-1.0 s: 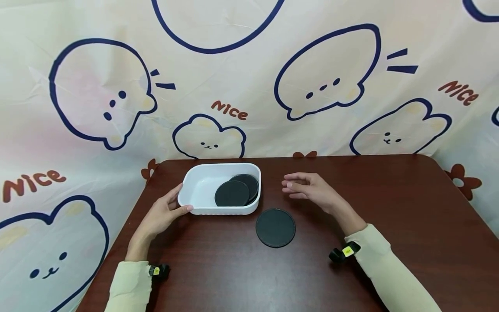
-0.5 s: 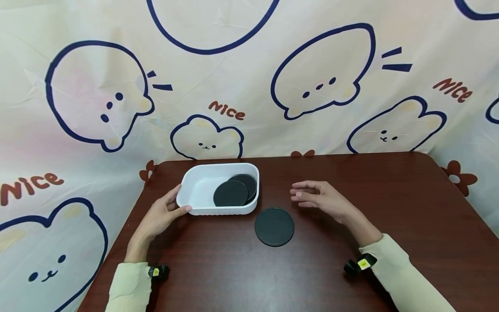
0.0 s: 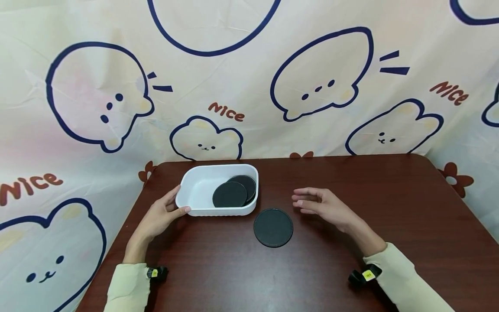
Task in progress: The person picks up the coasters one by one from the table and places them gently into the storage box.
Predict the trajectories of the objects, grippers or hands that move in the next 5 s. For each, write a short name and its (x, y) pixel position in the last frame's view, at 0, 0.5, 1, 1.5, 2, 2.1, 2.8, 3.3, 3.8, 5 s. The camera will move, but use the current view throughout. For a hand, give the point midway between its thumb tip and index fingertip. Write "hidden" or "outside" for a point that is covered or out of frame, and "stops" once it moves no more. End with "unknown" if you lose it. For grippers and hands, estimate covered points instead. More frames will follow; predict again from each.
round black coaster: (273, 228) (273, 228) (273, 228) (273, 228) (275, 230) (275, 229) (277, 230) (278, 227) (276, 219) (279, 194)
right hand: (291, 198) (281, 202) (271, 212) (271, 214) (271, 220) (271, 219) (275, 216) (278, 214) (279, 206) (287, 184)

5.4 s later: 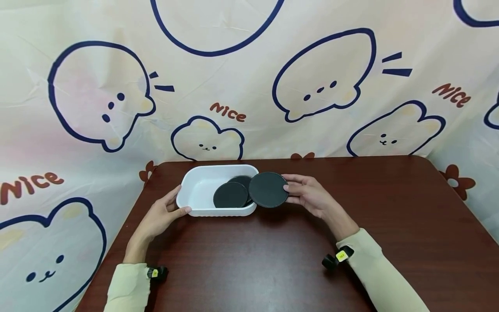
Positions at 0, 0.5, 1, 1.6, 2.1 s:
round black coaster: (269, 190) (256, 185) (243, 184) (230, 184) (232, 185)
right hand: (278, 181) (265, 178) (252, 176) (240, 175) (238, 176)

